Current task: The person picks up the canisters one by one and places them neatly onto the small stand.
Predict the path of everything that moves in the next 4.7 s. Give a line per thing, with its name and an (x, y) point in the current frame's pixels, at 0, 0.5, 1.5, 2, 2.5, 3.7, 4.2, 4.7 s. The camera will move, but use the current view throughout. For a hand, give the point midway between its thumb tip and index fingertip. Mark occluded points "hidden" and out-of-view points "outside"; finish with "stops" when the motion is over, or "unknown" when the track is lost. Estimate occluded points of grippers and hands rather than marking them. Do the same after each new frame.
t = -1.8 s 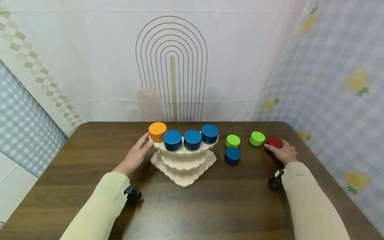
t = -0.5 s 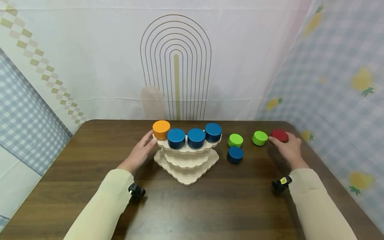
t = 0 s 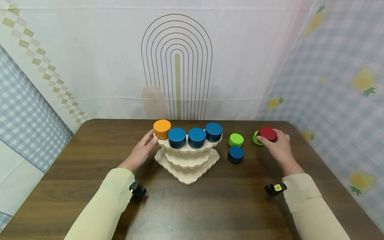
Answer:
red round canister: (268, 136) (251, 139) (227, 151) (221, 154) (218, 153) (207, 151) stops
right hand: (266, 133) (249, 138) (225, 150) (219, 153) (216, 152) (208, 151) (213, 151) (227, 148)

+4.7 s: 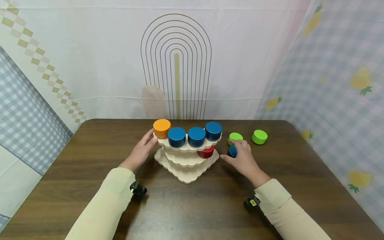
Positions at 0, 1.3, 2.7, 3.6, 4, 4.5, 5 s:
blue round canister: (233, 151) (235, 153) (231, 153) (215, 160) (209, 162) (198, 165) (189, 165)
right hand: (226, 147) (236, 152) (229, 152) (214, 159) (208, 161) (196, 164) (187, 164)

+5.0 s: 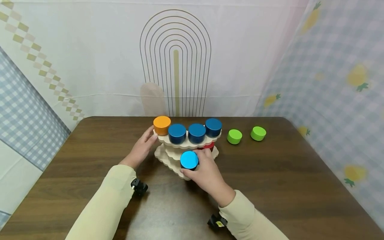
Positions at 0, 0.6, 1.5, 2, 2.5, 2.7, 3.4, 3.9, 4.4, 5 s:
blue round canister: (190, 161) (187, 159) (185, 158) (186, 157) (184, 155) (183, 153) stops
right hand: (187, 161) (185, 159) (183, 156) (186, 158) (188, 159) (187, 158) (196, 154) (219, 149) (231, 134) (233, 130)

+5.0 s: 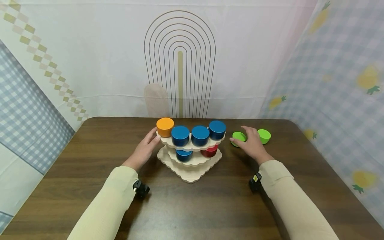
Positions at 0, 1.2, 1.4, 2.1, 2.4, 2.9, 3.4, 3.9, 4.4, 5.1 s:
green round canister: (239, 139) (239, 139) (239, 139) (233, 145) (229, 149) (222, 152) (219, 155) (216, 156) (214, 157) (213, 159)
right hand: (237, 132) (238, 138) (238, 138) (232, 145) (227, 150) (220, 153) (216, 156) (213, 156) (213, 156) (243, 135)

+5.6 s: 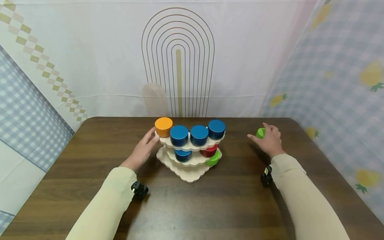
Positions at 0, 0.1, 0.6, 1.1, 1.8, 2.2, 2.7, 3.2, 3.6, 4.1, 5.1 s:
green round canister: (261, 133) (261, 133) (263, 134) (263, 134) (259, 134) (251, 143) (235, 156) (221, 167) (211, 174) (204, 176) (194, 172)
right hand: (257, 128) (260, 128) (264, 131) (264, 133) (258, 134) (250, 141) (234, 155) (219, 167) (208, 175) (202, 177) (202, 177)

